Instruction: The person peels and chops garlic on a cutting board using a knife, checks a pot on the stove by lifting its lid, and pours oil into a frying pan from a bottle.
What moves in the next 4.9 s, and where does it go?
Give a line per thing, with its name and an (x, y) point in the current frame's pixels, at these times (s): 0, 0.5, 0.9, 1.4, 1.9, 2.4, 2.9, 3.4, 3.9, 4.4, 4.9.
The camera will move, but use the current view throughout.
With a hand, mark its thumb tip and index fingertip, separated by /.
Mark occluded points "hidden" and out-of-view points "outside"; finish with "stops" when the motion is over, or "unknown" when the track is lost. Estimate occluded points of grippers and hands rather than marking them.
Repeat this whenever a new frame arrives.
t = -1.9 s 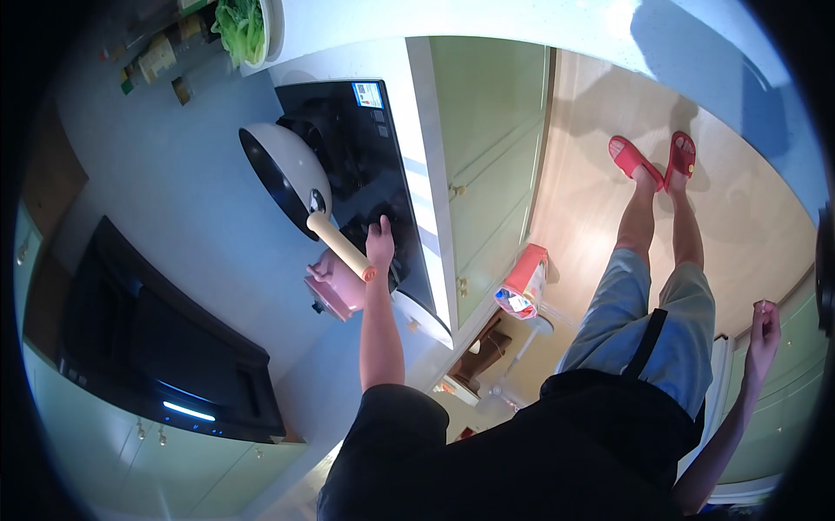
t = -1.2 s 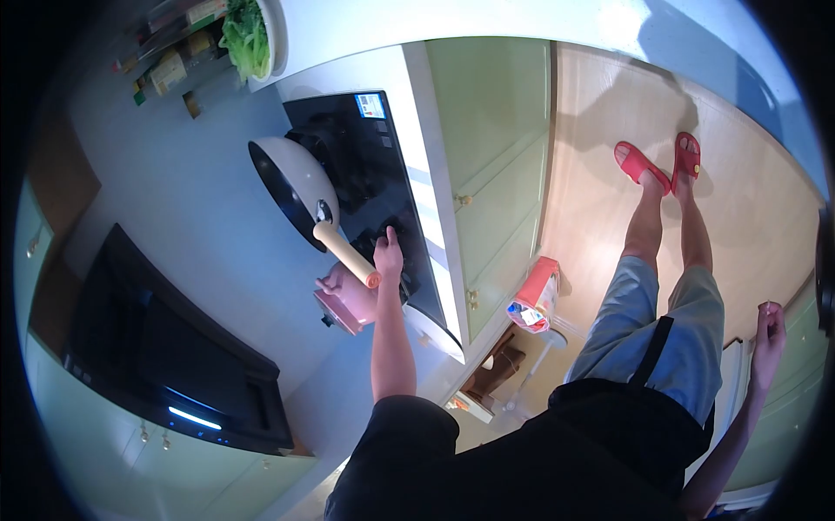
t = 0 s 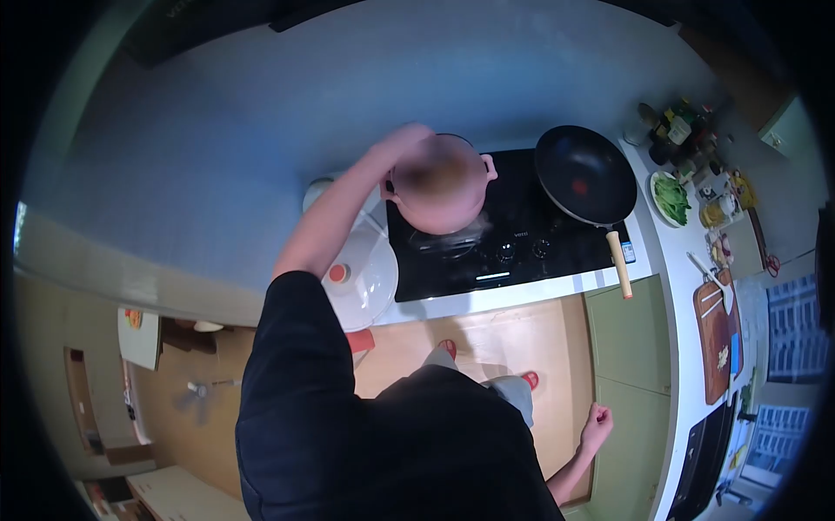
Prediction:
glass pot lid with dark knob: (425, 159) (396, 112) (402, 111) (411, 117) (422, 120) (437, 171) stops
left hand: (431, 155)/(432, 142) (379, 106)/(383, 108) (386, 107)/(391, 110) (398, 111)/(401, 114) (411, 113)/(409, 114) (435, 160)/(427, 149) (444, 160)/(444, 140) (560, 156)/(559, 152) (756, 445)/(764, 440) (765, 450)/(769, 443) (707, 224)/(703, 217)
right hand: (596, 406)/(595, 414) (586, 379)/(585, 388) (589, 373)/(588, 382) (599, 372)/(598, 381) (599, 368)/(599, 377) (602, 371)/(601, 380) (602, 372)/(601, 381) (714, 438)/(709, 442) (732, 466)/(734, 465) (750, 455)/(750, 454) (747, 235)/(738, 238)

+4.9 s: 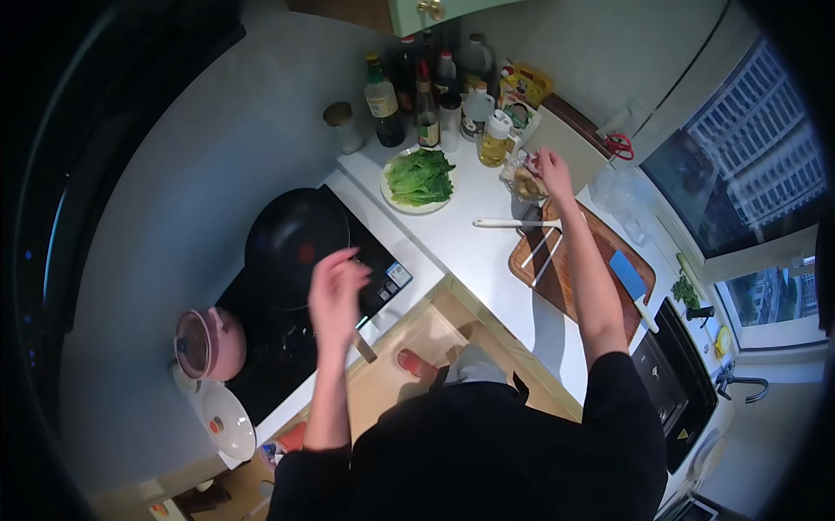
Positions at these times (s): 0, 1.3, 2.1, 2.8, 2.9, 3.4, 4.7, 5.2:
glass oil bottle with white cap: (494, 141) (371, 178) (334, 205) (336, 205) (332, 203) (310, 216) (301, 206) (423, 172)
left hand: (354, 271)/(355, 257) (261, 360)/(259, 353) (273, 395)/(269, 387) (270, 395)/(270, 386) (270, 395)/(270, 386) (267, 387)/(266, 379) (230, 257)/(224, 239) (347, 310)/(353, 323)
right hand: (542, 148)/(536, 156) (357, 138)/(375, 152) (296, 209)/(317, 199) (296, 206)/(315, 197) (295, 205)/(314, 196) (272, 202)/(302, 203) (288, 176)/(308, 190) (432, 135)/(433, 153)

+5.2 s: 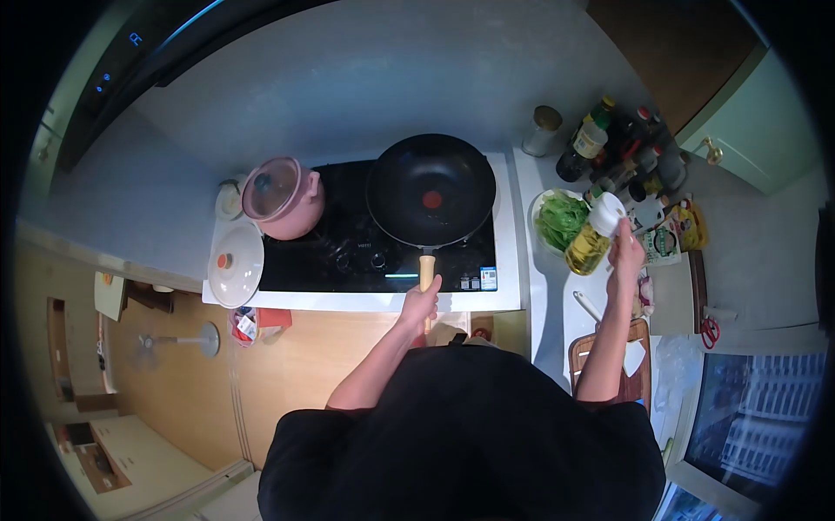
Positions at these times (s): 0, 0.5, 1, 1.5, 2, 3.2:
glass oil bottle with white cap: (594, 237) (645, 284) (659, 258) (640, 245) stops
black frying pan with wooden handle: (431, 191) (421, 171) (433, 189) (433, 185) (419, 175) (439, 192)
left hand: (441, 278)/(435, 291) (429, 280)/(426, 295) (412, 285)/(397, 294) (440, 287)/(435, 299) (435, 282)/(431, 295) (443, 283)/(441, 295)
right hand: (624, 220)/(611, 231) (677, 280)/(663, 287) (685, 267)/(673, 268) (658, 250)/(651, 245) (657, 257)/(648, 255) (608, 280)/(602, 283)

